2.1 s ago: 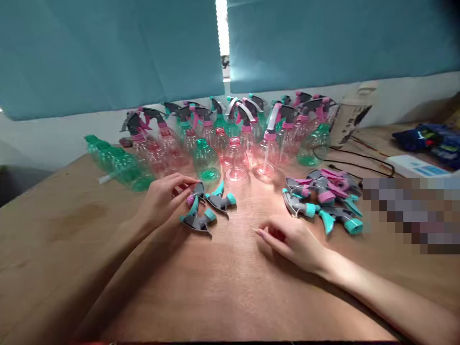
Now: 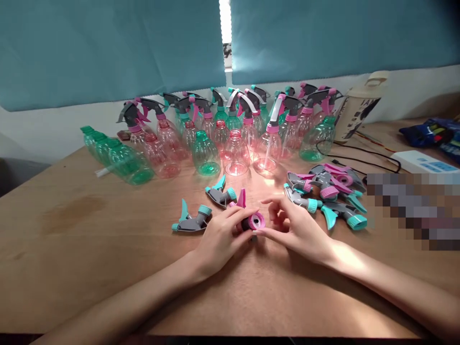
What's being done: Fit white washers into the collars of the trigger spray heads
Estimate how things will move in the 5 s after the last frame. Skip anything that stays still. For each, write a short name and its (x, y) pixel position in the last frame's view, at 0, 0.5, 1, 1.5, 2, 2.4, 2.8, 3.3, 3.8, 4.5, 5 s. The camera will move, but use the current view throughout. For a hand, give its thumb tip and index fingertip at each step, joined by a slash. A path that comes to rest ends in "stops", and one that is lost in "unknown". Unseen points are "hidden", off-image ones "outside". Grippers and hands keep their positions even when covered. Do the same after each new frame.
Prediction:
white washer: (257, 221) (254, 221) (253, 221) (255, 223) (261, 228) (262, 227) (264, 226) (268, 219) (260, 225) (260, 230) (261, 232)
left hand: (255, 231)/(259, 211) (252, 228)/(256, 211) (248, 227)/(257, 209) (250, 230)/(260, 212) (253, 235)/(265, 219) (256, 238)/(265, 226) (252, 235)/(263, 217) (251, 233)/(262, 215) (251, 234)/(263, 216) (251, 236)/(264, 220) (253, 236)/(264, 221)
right hand: (258, 232)/(260, 207) (259, 239)/(256, 216) (256, 241)/(251, 219) (260, 241)/(256, 223) (257, 245)/(257, 227) (258, 241)/(252, 225) (258, 238)/(269, 234) (266, 222)/(267, 217) (267, 228)/(260, 230) (268, 223)/(269, 226) (270, 236)/(265, 230)

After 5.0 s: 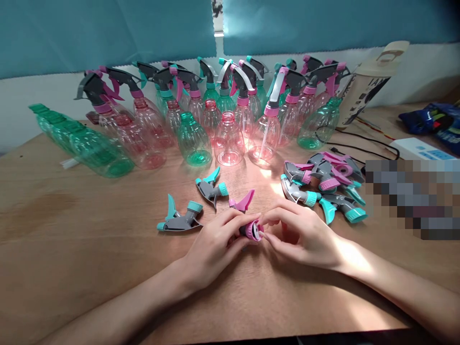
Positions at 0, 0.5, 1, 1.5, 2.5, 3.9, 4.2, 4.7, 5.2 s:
pink and grey trigger spray head: (248, 222) (248, 222) (248, 223) (251, 224) (250, 221) (330, 161) (340, 184) (345, 228) (345, 228)
white washer: (257, 231) (256, 230) (256, 230) (258, 232) (258, 229) (311, 172) hidden hidden hidden
left hand: (248, 236)/(261, 219) (251, 236)/(260, 219) (254, 237)/(261, 223) (256, 240)/(264, 223) (254, 236)/(261, 216) (305, 180)/(323, 157) (318, 186)/(347, 179) (283, 187)/(283, 187) (255, 221)/(263, 219)
right hand: (267, 235)/(261, 229) (266, 235)/(258, 228) (262, 236)/(257, 229) (264, 236)/(259, 229) (263, 232)/(257, 224) (263, 218)/(264, 211) (262, 218)/(269, 223) (268, 226)/(261, 223) (295, 186)/(300, 161)

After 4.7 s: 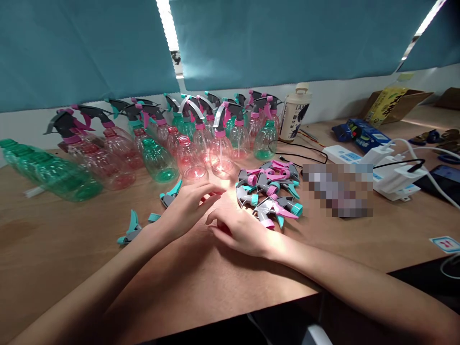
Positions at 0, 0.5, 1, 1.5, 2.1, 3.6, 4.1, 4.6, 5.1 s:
teal and grey trigger spray head: (170, 196) (170, 196) (170, 196) (170, 196) (176, 203) (201, 215) (201, 216) (204, 217) (208, 219)
left hand: (221, 195)/(226, 195) (204, 226)/(212, 225) (202, 231)/(211, 229) (173, 221)/(181, 217) (182, 212)/(181, 203) (208, 226)/(208, 213) (208, 227)/(207, 214) (206, 228)/(209, 217) (207, 232)/(212, 222)
right hand: (213, 229)/(208, 228) (238, 193)/(245, 173) (226, 205)/(231, 182) (260, 174)/(269, 161) (242, 179)/(238, 171) (214, 220)/(207, 217) (215, 223)/(206, 219) (211, 230)/(205, 221) (213, 231)/(205, 220)

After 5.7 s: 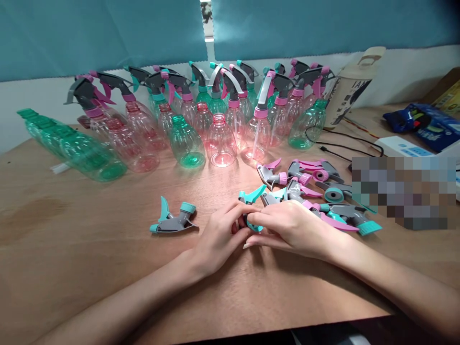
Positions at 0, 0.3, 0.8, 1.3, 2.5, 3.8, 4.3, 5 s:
left hand: (248, 227)/(260, 215) (245, 223)/(255, 210) (247, 225)/(256, 213) (249, 225)/(255, 213) (248, 223)/(254, 209) (245, 222)/(257, 209) (248, 222)/(256, 208) (250, 225)/(262, 206)
right hand: (247, 241)/(256, 235) (251, 237)/(264, 238) (255, 219)/(267, 225) (258, 224)/(265, 227) (262, 211)/(272, 224) (265, 222)/(257, 214) (261, 220)/(254, 214) (267, 224)/(256, 215)

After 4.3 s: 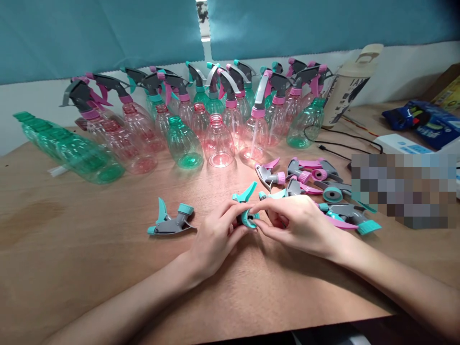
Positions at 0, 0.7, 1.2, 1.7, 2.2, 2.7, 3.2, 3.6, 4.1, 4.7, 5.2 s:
teal and grey trigger spray head: (247, 211) (250, 213) (247, 211) (248, 211) (251, 213) (249, 210) (261, 188) (279, 206) (275, 200) stops
teal and grey trigger spray head: (171, 222) (171, 222) (171, 222) (171, 222) (171, 222) (171, 222) (171, 222) (171, 222) (177, 220) (223, 202) (235, 203)
white washer: (251, 218) (253, 220) (251, 216) (253, 217) (253, 220) (251, 218) (270, 198) hidden hidden hidden hidden
white washer: hidden hidden hidden hidden hidden hidden hidden hidden hidden (230, 205) (239, 208)
left hand: (246, 223)/(254, 209) (248, 226)/(260, 207) (246, 221)/(255, 204) (249, 225)/(257, 207) (248, 226)/(259, 211) (250, 225)/(257, 207) (270, 205)/(277, 186) (291, 198)/(300, 190) (194, 224)/(179, 211) (226, 215)/(229, 207) (237, 218)/(244, 201)
right hand: (259, 221)/(252, 215) (265, 224)/(255, 216) (262, 219)/(255, 216) (260, 218)/(256, 221) (257, 224)/(253, 218) (269, 209)/(265, 212) (347, 164)/(310, 175) (331, 166)/(315, 171) (290, 180)/(280, 190) (274, 183)/(274, 189) (273, 178)/(271, 175)

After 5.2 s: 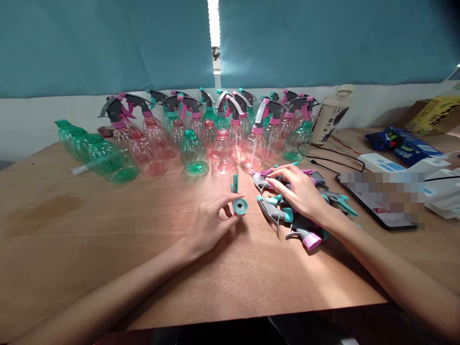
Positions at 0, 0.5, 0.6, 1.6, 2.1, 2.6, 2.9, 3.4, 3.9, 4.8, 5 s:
white washer: (240, 206) (239, 206) (238, 209) (247, 215) (245, 212) (245, 210) (247, 211) (249, 210) (243, 205) (246, 206) (247, 208)
left hand: (238, 215)/(245, 200) (239, 216)/(244, 203) (238, 216)/(244, 204) (244, 219)/(250, 205) (244, 218)/(250, 204) (247, 218)/(252, 204) (245, 219)/(253, 204) (246, 220)/(258, 206) (243, 214)/(246, 206) (248, 215)/(253, 204) (246, 215)/(253, 205)
right hand: (269, 182)/(268, 181) (258, 204)/(257, 205) (255, 211)/(254, 213) (257, 218)/(251, 211) (255, 215)/(248, 210) (252, 211)/(248, 216) (251, 209)/(254, 221) (253, 206)/(251, 214) (255, 206)/(248, 217) (256, 207)/(247, 211) (254, 213)/(248, 208)

